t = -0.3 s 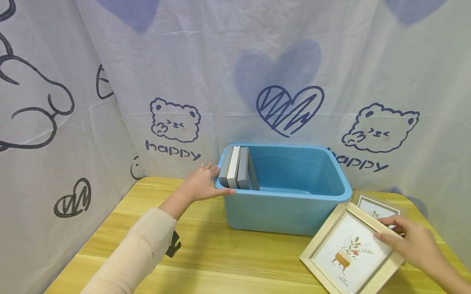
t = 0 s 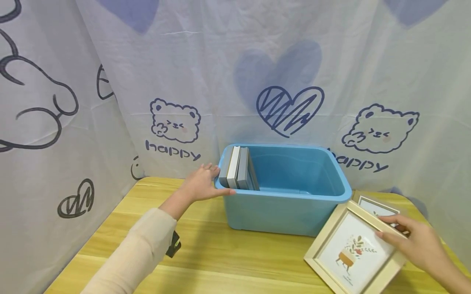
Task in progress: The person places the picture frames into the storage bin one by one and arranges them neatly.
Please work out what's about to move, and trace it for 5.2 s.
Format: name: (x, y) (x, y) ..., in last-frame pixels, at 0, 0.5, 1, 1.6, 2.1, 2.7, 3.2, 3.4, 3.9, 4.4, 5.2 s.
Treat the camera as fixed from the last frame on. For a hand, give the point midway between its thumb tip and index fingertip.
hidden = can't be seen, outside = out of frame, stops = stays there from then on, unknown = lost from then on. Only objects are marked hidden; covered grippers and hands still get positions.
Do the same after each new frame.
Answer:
cream picture frame: (355, 251) (365, 255) (383, 250) (381, 244) (386, 230) (392, 216) (376, 191) (370, 181) (356, 158) (335, 149) (306, 159)
right hand: (369, 222) (370, 223) (379, 224) (382, 216) (383, 201) (393, 182) unknown

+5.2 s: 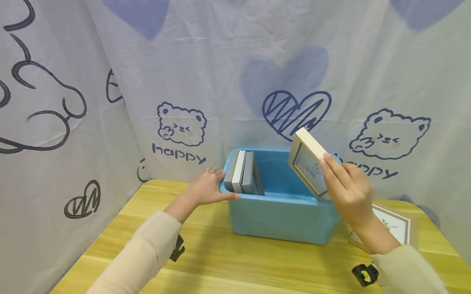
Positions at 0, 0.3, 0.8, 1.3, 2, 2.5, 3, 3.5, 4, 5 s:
cream picture frame: (311, 163) (306, 167) (296, 173) (285, 177) (285, 181) (284, 183) (284, 184) (290, 184) (289, 184) (297, 189)
right hand: (317, 163) (310, 167) (297, 168) (287, 168) (283, 170) (282, 173) (282, 175) (288, 176) (290, 175) (297, 174)

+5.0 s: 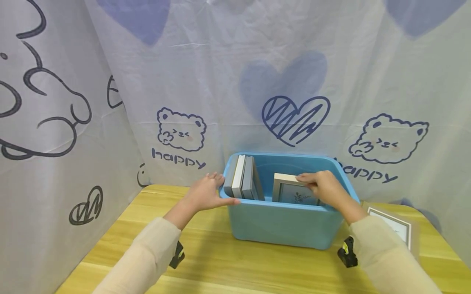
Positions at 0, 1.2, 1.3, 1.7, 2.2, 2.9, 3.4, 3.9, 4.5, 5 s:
cream picture frame: (297, 194) (303, 193) (303, 193) (303, 193) (301, 190) (293, 184) (281, 180) (281, 179) (274, 177) (265, 178)
right hand: (297, 178) (275, 179) (274, 178) (273, 177) (273, 181) (271, 180) (267, 180) (271, 178) (266, 180) (262, 191)

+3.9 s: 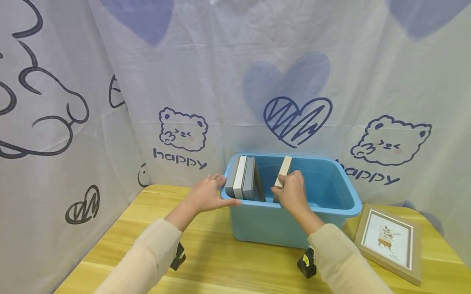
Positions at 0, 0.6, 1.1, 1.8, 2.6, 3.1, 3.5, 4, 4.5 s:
cream picture frame: (283, 180) (275, 178) (267, 179) (261, 180) stops
right hand: (272, 179) (268, 181) (264, 192) (253, 186) (266, 178) (302, 177) (339, 185) (377, 200) (393, 212)

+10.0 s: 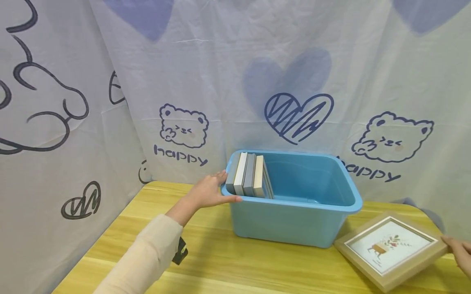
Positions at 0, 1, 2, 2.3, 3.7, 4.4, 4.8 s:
brown wooden picture frame: (389, 247) (383, 236) (401, 236) (408, 227) (407, 164) (357, 156) (332, 154)
right hand: (431, 238) (420, 214) (411, 198) (417, 187) (427, 109) (369, 103) (340, 107)

